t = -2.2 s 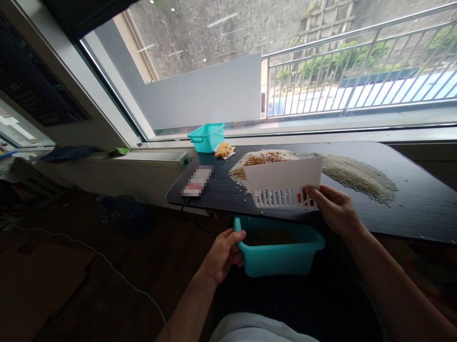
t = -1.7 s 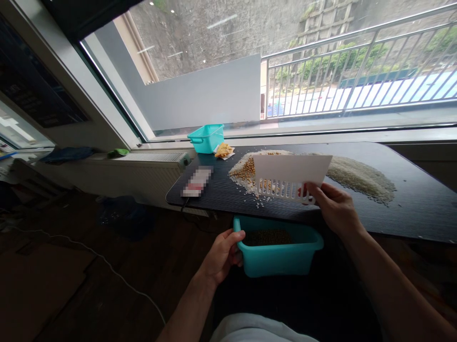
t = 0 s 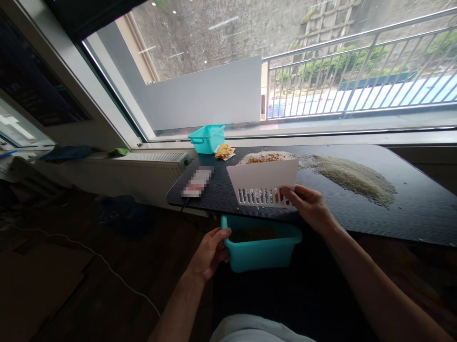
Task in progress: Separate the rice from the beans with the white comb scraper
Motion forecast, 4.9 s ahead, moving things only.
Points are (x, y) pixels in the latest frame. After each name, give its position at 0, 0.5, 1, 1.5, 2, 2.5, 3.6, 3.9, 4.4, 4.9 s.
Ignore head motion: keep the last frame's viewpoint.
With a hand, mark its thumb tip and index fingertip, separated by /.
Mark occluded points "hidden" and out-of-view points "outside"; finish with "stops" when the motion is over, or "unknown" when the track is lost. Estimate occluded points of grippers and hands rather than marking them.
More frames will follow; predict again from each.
white comb scraper: (264, 182) (293, 173) (308, 174) (310, 176) (305, 181) (311, 177) (297, 177) (306, 179) (302, 182) (305, 180)
teal plastic tub with beans: (261, 244) (264, 244) (272, 250) (272, 249) (276, 248) stops
left hand: (233, 228)/(221, 239) (235, 228)/(224, 240) (240, 230)/(229, 242) (242, 231)/(230, 241) (245, 229)/(233, 240) stops
right hand: (278, 190)/(277, 194) (307, 180)/(304, 182) (321, 179)/(318, 183) (325, 179)/(323, 183) (322, 186)/(321, 188) (322, 181)/(319, 183) (312, 179)/(310, 181) (322, 183)/(318, 185) stops

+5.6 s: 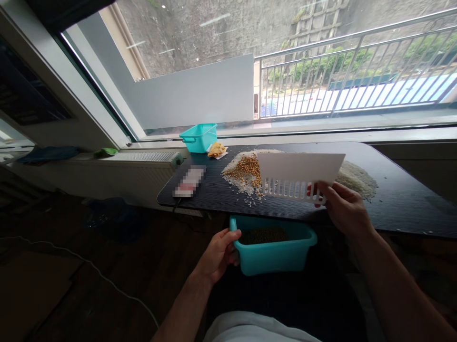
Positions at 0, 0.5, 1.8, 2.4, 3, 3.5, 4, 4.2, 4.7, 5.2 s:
white comb scraper: (300, 177) (293, 175) (287, 174) (284, 176) (278, 179) (277, 187) (304, 192) (316, 194) (302, 169) (290, 172)
right hand: (316, 181)/(311, 183) (307, 180)/(306, 181) (302, 178)/(299, 180) (301, 179)/(298, 180) (294, 184)/(291, 184) (299, 190)/(295, 191) unknown

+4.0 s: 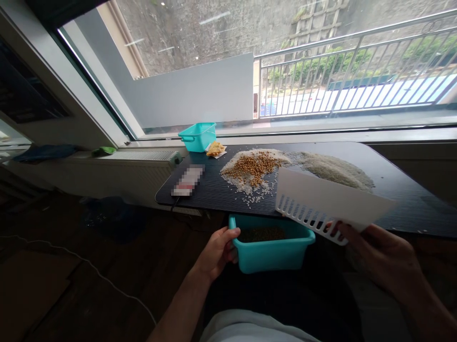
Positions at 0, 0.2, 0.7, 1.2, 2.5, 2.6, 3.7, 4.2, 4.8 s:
white comb scraper: (301, 191) (313, 194) (300, 168) (288, 172) (297, 173) (296, 174) (285, 180) (284, 181) (280, 184)

